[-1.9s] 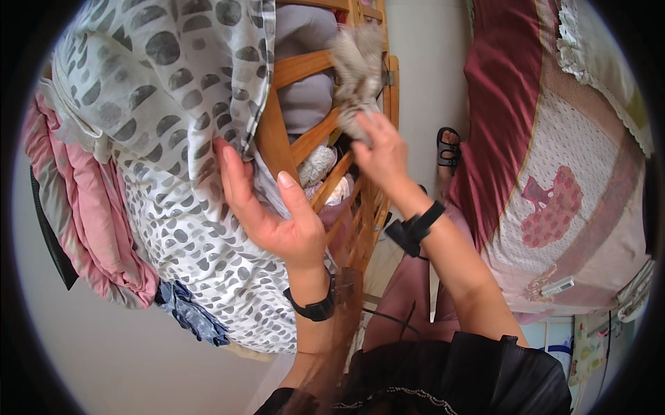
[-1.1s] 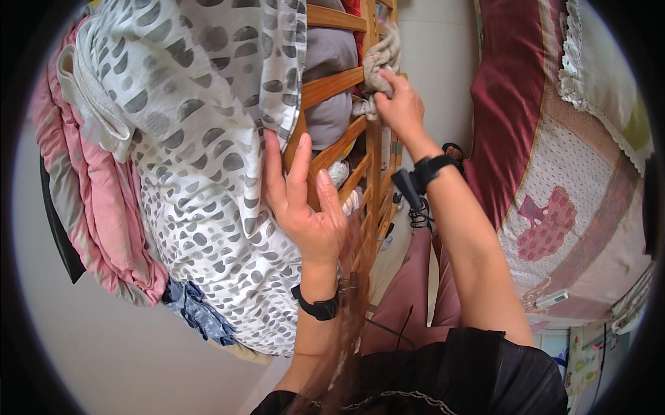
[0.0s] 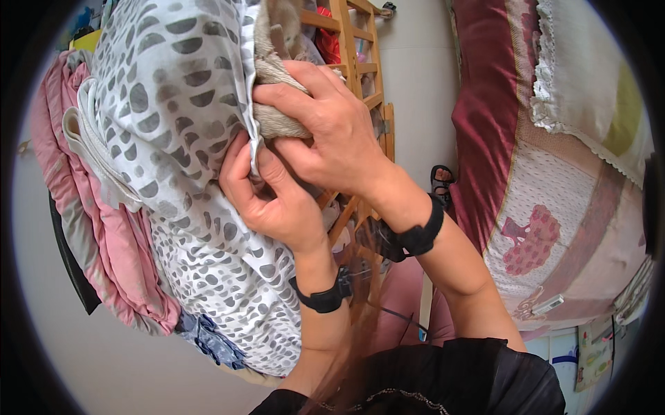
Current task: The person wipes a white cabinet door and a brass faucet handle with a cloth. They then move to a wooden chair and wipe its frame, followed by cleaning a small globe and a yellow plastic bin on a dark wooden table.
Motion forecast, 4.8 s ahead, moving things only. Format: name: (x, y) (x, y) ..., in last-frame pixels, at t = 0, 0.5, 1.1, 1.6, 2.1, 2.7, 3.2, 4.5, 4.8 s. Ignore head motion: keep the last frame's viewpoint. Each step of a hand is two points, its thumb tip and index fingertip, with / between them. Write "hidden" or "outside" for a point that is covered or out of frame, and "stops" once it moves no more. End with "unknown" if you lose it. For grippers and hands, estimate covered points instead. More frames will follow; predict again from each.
beige cleaning cloth: (279, 88) (359, 60) (371, 20) (315, 7) (359, 25) outside outside outside outside
white sheet with grey dots: (203, 166) (195, 137) (190, 98) (147, 17) outside outside hidden outside outside
left hand: (265, 146)/(257, 138) (298, 149)/(282, 130) (315, 189)/(294, 157) (272, 9)/outside outside outside unknown
right hand: (291, 127)/(266, 92) (374, 78)/(362, 54) (377, 73)/(370, 47) (275, 56)/(288, 30) (369, 48)/(361, 22) (368, 19)/(363, 3) outside outside outside

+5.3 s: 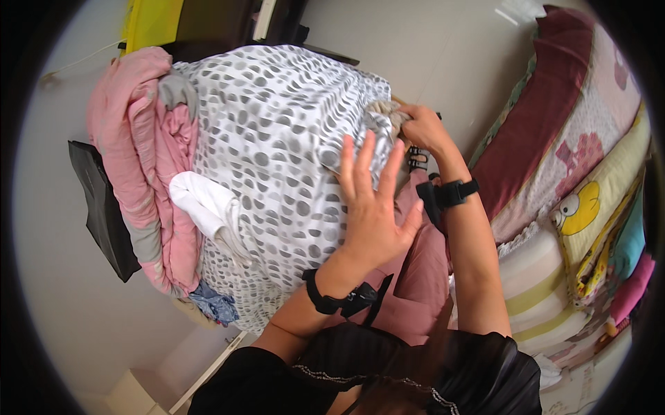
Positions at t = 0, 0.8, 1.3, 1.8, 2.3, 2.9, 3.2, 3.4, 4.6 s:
beige cleaning cloth: (387, 116) (360, 162) (474, 99) (363, 103) (294, 138) (371, 223) (412, 169) (388, 108) (288, 107)
white sheet with grey dots: (281, 166) (272, 102) (277, 113) (256, 125) (263, 191) (264, 176) (269, 173) (263, 161) (241, 158)
left hand: (416, 201)/(399, 143) (352, 123)/(328, 76) (335, 133)/(332, 130) (175, 199)/(185, 178) (173, 304)/(183, 265) (343, 203)/(338, 187) (362, 193)/(360, 177) (318, 185)/(324, 180) (305, 178)/(258, 141)
right hand: (406, 125)/(391, 113) (384, 176)/(347, 167) (417, 131)/(408, 81) (331, 99)/(326, 96) (287, 166)/(290, 143) (357, 245)/(361, 219) (402, 181)/(393, 162) (373, 118)/(374, 100) (295, 156)/(271, 123)

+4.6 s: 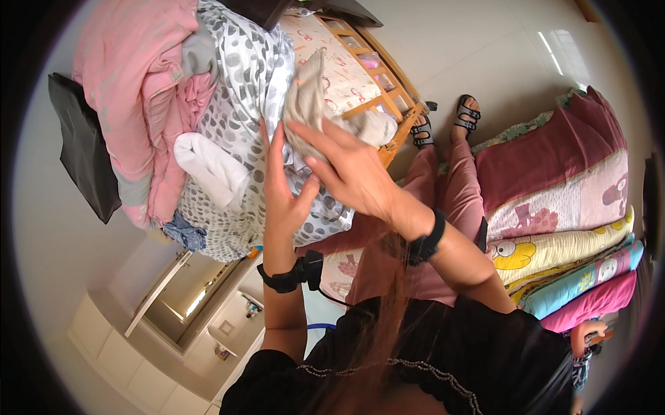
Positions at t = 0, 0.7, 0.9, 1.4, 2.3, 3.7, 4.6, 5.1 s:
beige cleaning cloth: (322, 112) (383, 89) (383, 93) (387, 148) outside outside hidden hidden
white sheet with grey dots: (251, 124) (262, 115) (257, 113) (236, 148) (230, 173) stops
left hand: (314, 172)/(278, 124) (346, 141)/(329, 102) (348, 141)/(331, 101) (361, 137)/(325, 101) (363, 104)/(321, 71) outside outside outside
right hand: (316, 162)/(302, 124) (373, 109)/(378, 91) (372, 114)/(376, 96) (378, 140)/(369, 126) (296, 7)/(265, 10) outside unknown

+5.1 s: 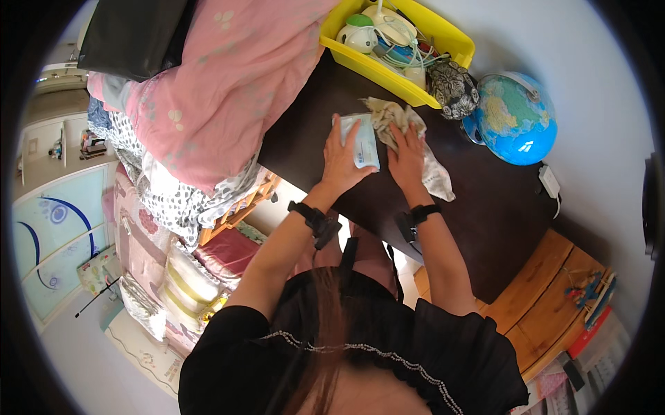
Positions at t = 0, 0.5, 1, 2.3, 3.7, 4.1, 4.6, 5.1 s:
beige cleaning cloth: (409, 140) (388, 137) (375, 131) (475, 181) (534, 247) (545, 199) (541, 218) (542, 219)
light blue tissue pack: (359, 141) (347, 149) (312, 99) (409, 171) (454, 210) stops
small blue globe: (515, 118) (515, 118) (515, 118) (515, 118) (517, 220) (511, 217) (517, 222) (512, 213)
left hand: (370, 167)/(352, 123) (338, 142)/(335, 140) (300, 95)/(299, 82) (422, 151)/(422, 129) (516, 176)/(527, 175) (524, 181)/(523, 163) (523, 185)/(529, 169) (524, 176)/(528, 155)
right hand: (390, 150)/(391, 125) (379, 150)/(373, 126) (315, 133)/(308, 115) (464, 202)/(475, 188) (519, 251)/(535, 238) (537, 205)/(548, 194) (507, 228)/(533, 217) (526, 219)/(540, 210)

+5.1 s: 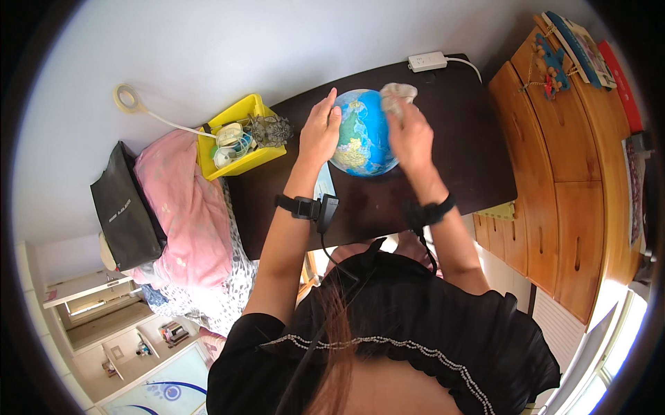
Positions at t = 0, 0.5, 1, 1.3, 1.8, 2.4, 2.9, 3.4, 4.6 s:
beige cleaning cloth: (398, 100) (380, 93) (362, 97) (375, 90) (369, 122) (369, 111) (369, 89) (399, 108) (414, 120)
small blue globe: (365, 133) (364, 131) (361, 120) (369, 122) (374, 127) (374, 124) (376, 111) (362, 109) (372, 105)
left hand: (335, 108)/(332, 92) (331, 112)/(329, 96) (327, 119)/(322, 99) (334, 128)/(324, 109) (344, 144)/(343, 110) (351, 141)/(343, 125) (364, 156)/(355, 135) (387, 136)/(373, 83) (390, 118)/(354, 67)
right hand: (385, 119)/(385, 100) (362, 113)/(357, 93) (340, 102)/(334, 90) (345, 89)/(339, 80) (382, 161)/(361, 140) (380, 144)/(364, 119) (398, 112)/(381, 95) (409, 133)/(402, 117) (415, 106)/(417, 107)

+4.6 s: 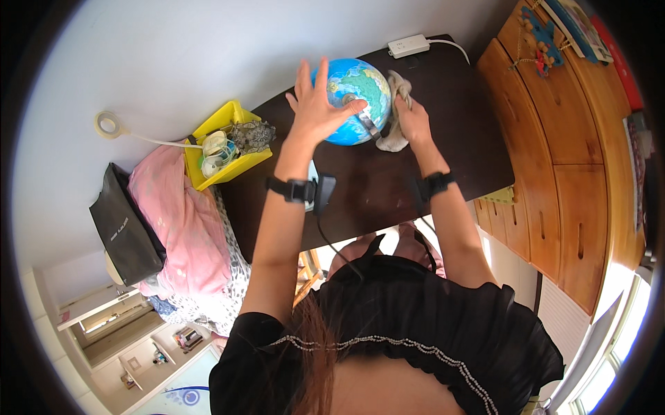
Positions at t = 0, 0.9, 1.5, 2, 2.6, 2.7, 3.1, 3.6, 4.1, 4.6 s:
beige cleaning cloth: (397, 110) (387, 96) (380, 85) (341, 79) (388, 100) (358, 80) (375, 79) (381, 129) (358, 77) (360, 84)
left hand: (367, 113)/(326, 63) (353, 121)/(347, 73) (351, 120)/(306, 74) (350, 132)/(310, 93) (361, 121)/(320, 75) (351, 125)/(323, 73) (355, 128)/(328, 73) (351, 124)/(298, 104) (342, 145)/(317, 116) (345, 146)/(316, 78)
right hand: (396, 96)/(399, 97) (377, 104)/(375, 91) (374, 95)/(374, 81) (353, 65)/(355, 58) (387, 79)/(387, 73) (354, 77)/(357, 63) (370, 61)/(360, 61) (385, 118)/(386, 112) (356, 92)/(357, 72) (377, 72)/(367, 66)

